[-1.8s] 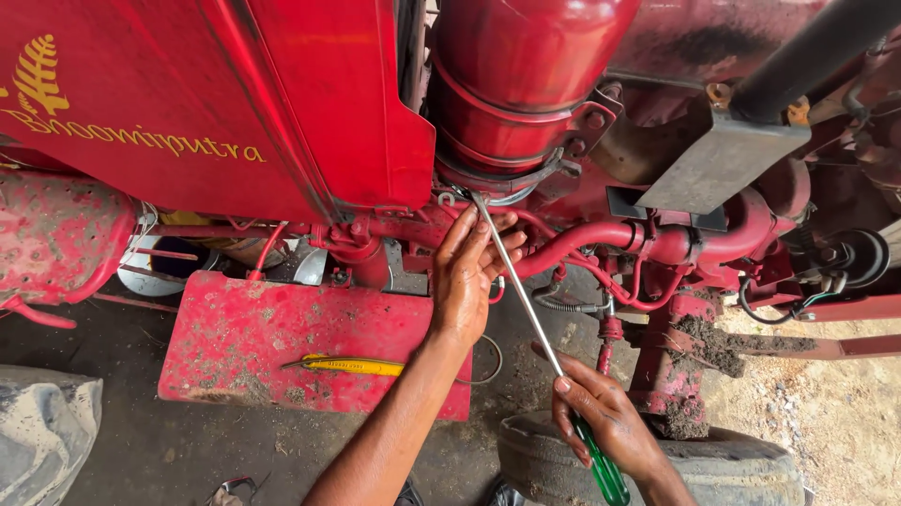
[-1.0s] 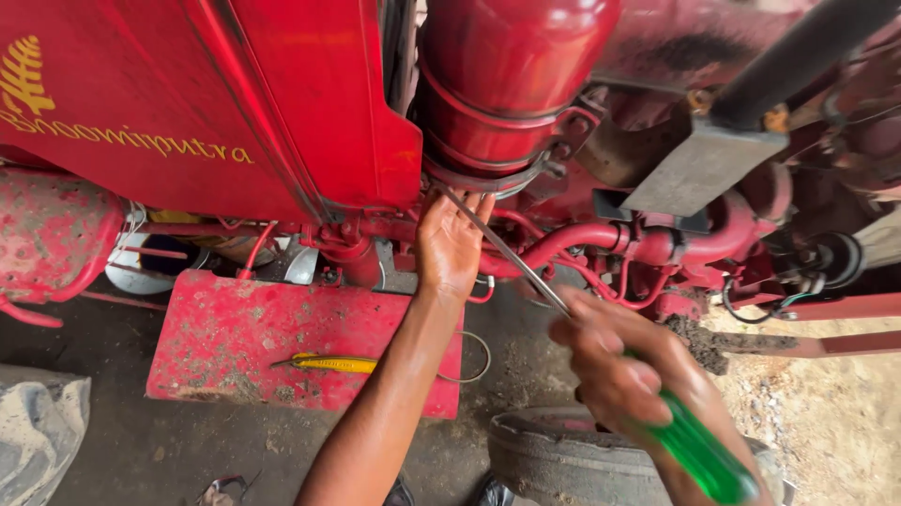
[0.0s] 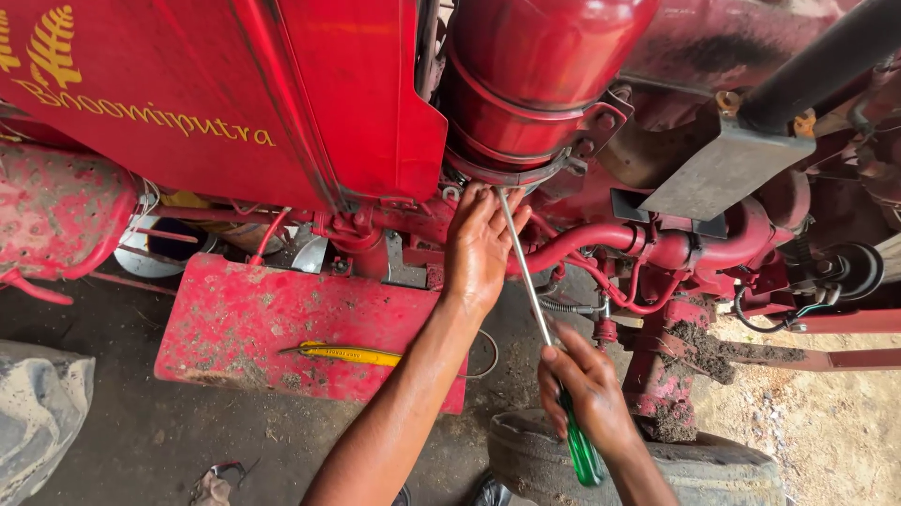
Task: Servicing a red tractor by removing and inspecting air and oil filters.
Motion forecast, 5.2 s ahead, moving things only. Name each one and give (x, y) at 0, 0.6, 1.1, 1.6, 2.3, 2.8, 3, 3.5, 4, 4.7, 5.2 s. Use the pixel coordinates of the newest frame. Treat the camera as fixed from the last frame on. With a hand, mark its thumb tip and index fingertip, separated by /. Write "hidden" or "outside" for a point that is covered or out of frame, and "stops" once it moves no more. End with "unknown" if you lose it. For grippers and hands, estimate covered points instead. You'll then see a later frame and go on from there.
long green-handled screwdriver: (546, 337) (538, 330) (549, 320) (518, 380) (506, 328) (493, 307) (515, 281) (583, 391) (536, 329) (511, 306) (547, 276)
left hand: (480, 194)/(486, 188) (467, 198)/(469, 172) (455, 194)/(454, 181) (459, 191)/(469, 177) (453, 175)/(462, 159) (436, 185)/(463, 169) (454, 180)/(473, 158) (469, 179)/(475, 167) (447, 171)/(450, 167) (437, 241)/(437, 242) (428, 217)/(437, 212)
right hand: (547, 353)/(534, 325) (547, 360)/(532, 332) (556, 312)/(541, 307) (519, 398)/(507, 349) (509, 353)/(501, 324) (509, 358)/(505, 336) (550, 315)/(536, 337) (590, 480)/(586, 442) (541, 400)/(529, 360) (521, 374)/(519, 346) (564, 338)/(566, 311)

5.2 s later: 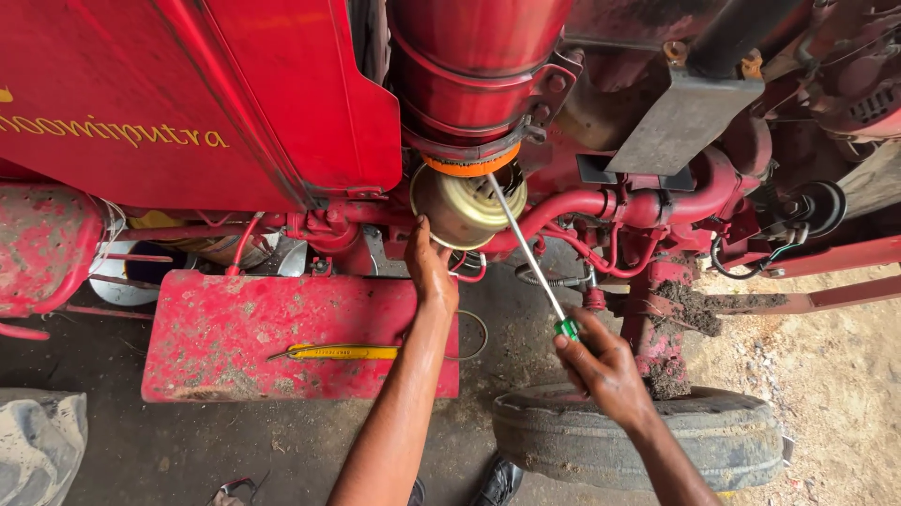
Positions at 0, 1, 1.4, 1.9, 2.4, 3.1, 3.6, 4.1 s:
long green-handled screwdriver: (542, 278) (533, 267) (627, 412) outside outside outside outside outside
metal air cleaner canister with vanes: (465, 205) (459, 325) (563, 456) outside outside outside outside outside
orange-rimmed air filter cartridge: (472, 162) (483, 195) (604, 348) outside outside outside stops
black rubber sealing ring: hidden hidden (495, 373) outside outside outside outside outside
left hand: (419, 219)/(428, 212) (375, 328)/(400, 294) (476, 414)/(508, 386) outside outside outside outside outside
right hand: (560, 342)/(562, 313) (546, 317)/(560, 313) (631, 474)/(644, 459) outside outside outside outside outside

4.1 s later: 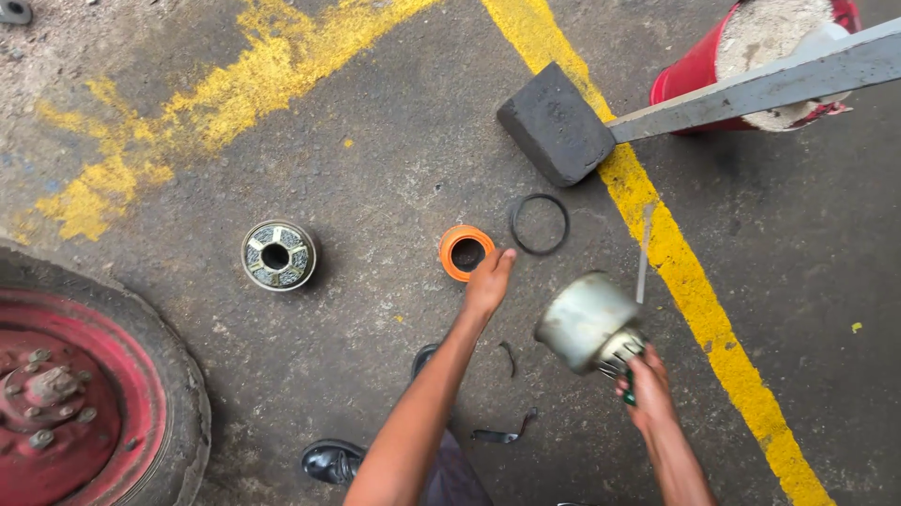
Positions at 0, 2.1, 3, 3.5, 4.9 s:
long green-handled screwdriver: (641, 292) hidden hidden outside outside
left hand: (512, 252)/(507, 254) outside outside outside outside

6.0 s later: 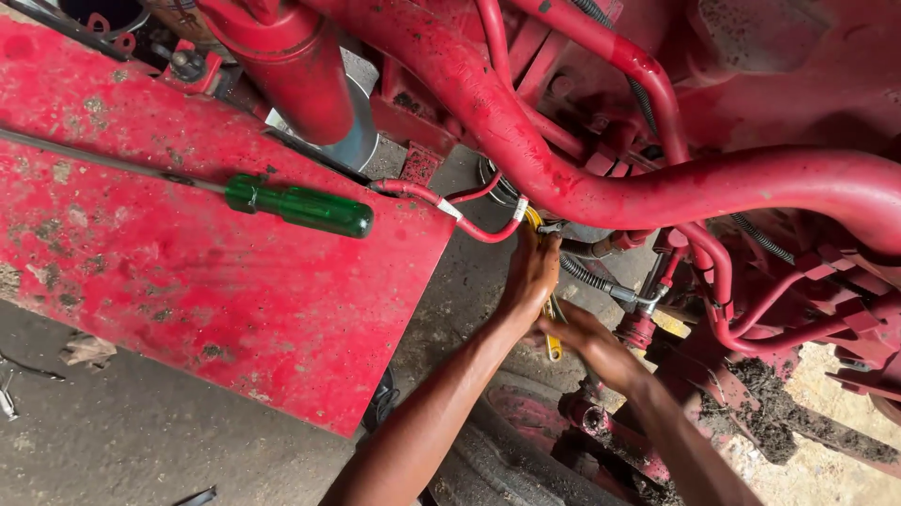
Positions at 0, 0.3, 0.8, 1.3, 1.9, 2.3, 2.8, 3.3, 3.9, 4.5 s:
yellow-handled strap wrench: (541, 253) (549, 262) (538, 249) (529, 245) (542, 233) (556, 238) (561, 236) (572, 252) (543, 231) (544, 228)
left hand: (552, 235)/(540, 225) (561, 237)/(554, 232) (538, 217)/(542, 225) (531, 213)/(540, 223) (564, 232)/(550, 224) (568, 249)/(552, 230) (571, 252)/(557, 239) (575, 249)/(562, 229) (560, 240)/(550, 237) (566, 243)/(547, 237)
right hand: (545, 322)/(532, 324) (564, 306)/(540, 309) (568, 288)/(564, 274) (540, 274)/(518, 289) (544, 281)/(534, 302) (545, 291)/(535, 310) (543, 291)/(531, 304) (540, 298)/(522, 288) (576, 273)/(574, 301) (546, 282)/(530, 301)

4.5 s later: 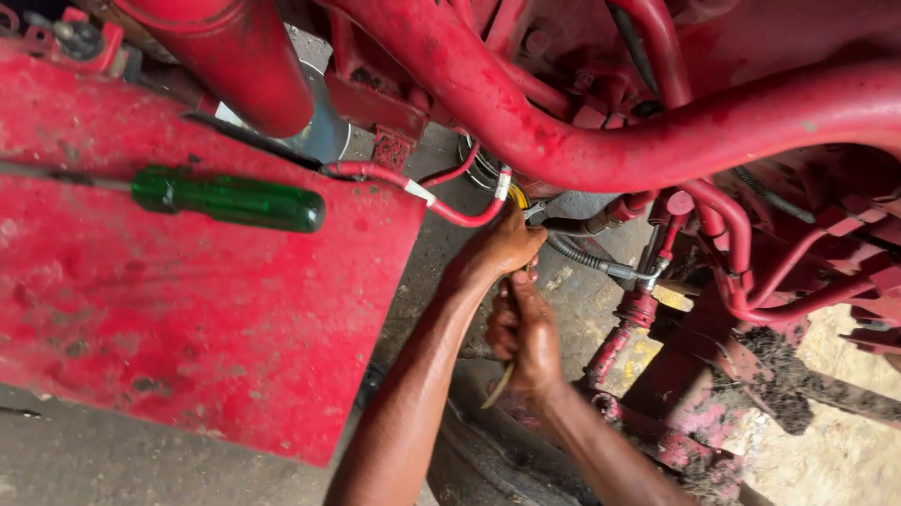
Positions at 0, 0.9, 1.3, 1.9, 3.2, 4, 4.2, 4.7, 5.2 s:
yellow-handled strap wrench: (521, 214) (510, 203) (534, 222) (520, 220) (498, 214) (503, 218) (507, 222) (524, 239) (500, 230)
left hand: (547, 228)/(528, 220) (536, 210)/(522, 216) (533, 227)/(522, 221) (545, 228)/(543, 234) (521, 228)/(501, 230) (525, 228)/(496, 217) (532, 226)/(501, 231) (516, 231)/(507, 217) (511, 235)/(504, 223)
right hand: (522, 276)/(506, 297) (521, 270)/(522, 284) (482, 278)/(479, 274) (538, 282)/(538, 301) (502, 283)/(488, 297) (517, 282)/(513, 296) (537, 274)/(532, 292) (538, 275)/(536, 302) (495, 290)/(479, 290)

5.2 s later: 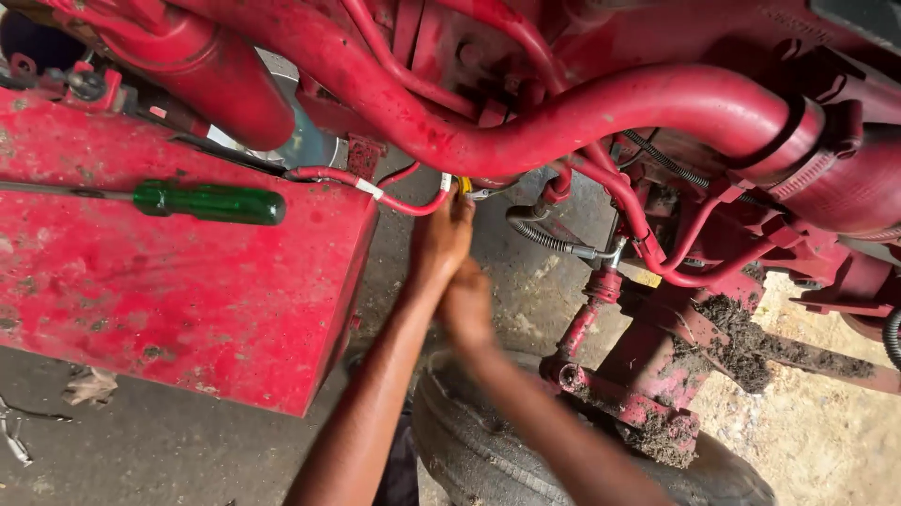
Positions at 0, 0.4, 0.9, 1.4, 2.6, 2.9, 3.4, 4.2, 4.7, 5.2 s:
yellow-handled strap wrench: (465, 195) (492, 216) (514, 217) (514, 216) (493, 340) (213, 233) (84, 198) stops
oil drain bucket: (449, 130) (449, 130) (449, 130) (449, 130) (449, 130) (449, 130) (449, 130) (449, 130) (451, 127) (457, 148)
left hand: (472, 200)/(465, 188) (494, 213)/(489, 209) (507, 225)/(501, 215) (494, 220)/(488, 206) (364, 451)/(383, 439) outside (239, 449)/(277, 415) (467, 174)/(465, 180) (456, 141)/(441, 158) (454, 167)/(437, 183)
right hand: (462, 258)/(446, 260) (493, 266)/(486, 278) (530, 256)/(527, 288) (529, 248)/(531, 275) (475, 485)/(473, 452) outside/(32, 361) (271, 333)/(283, 306) (499, 187)/(511, 171) (490, 199)/(501, 175) (496, 209)/(510, 184)

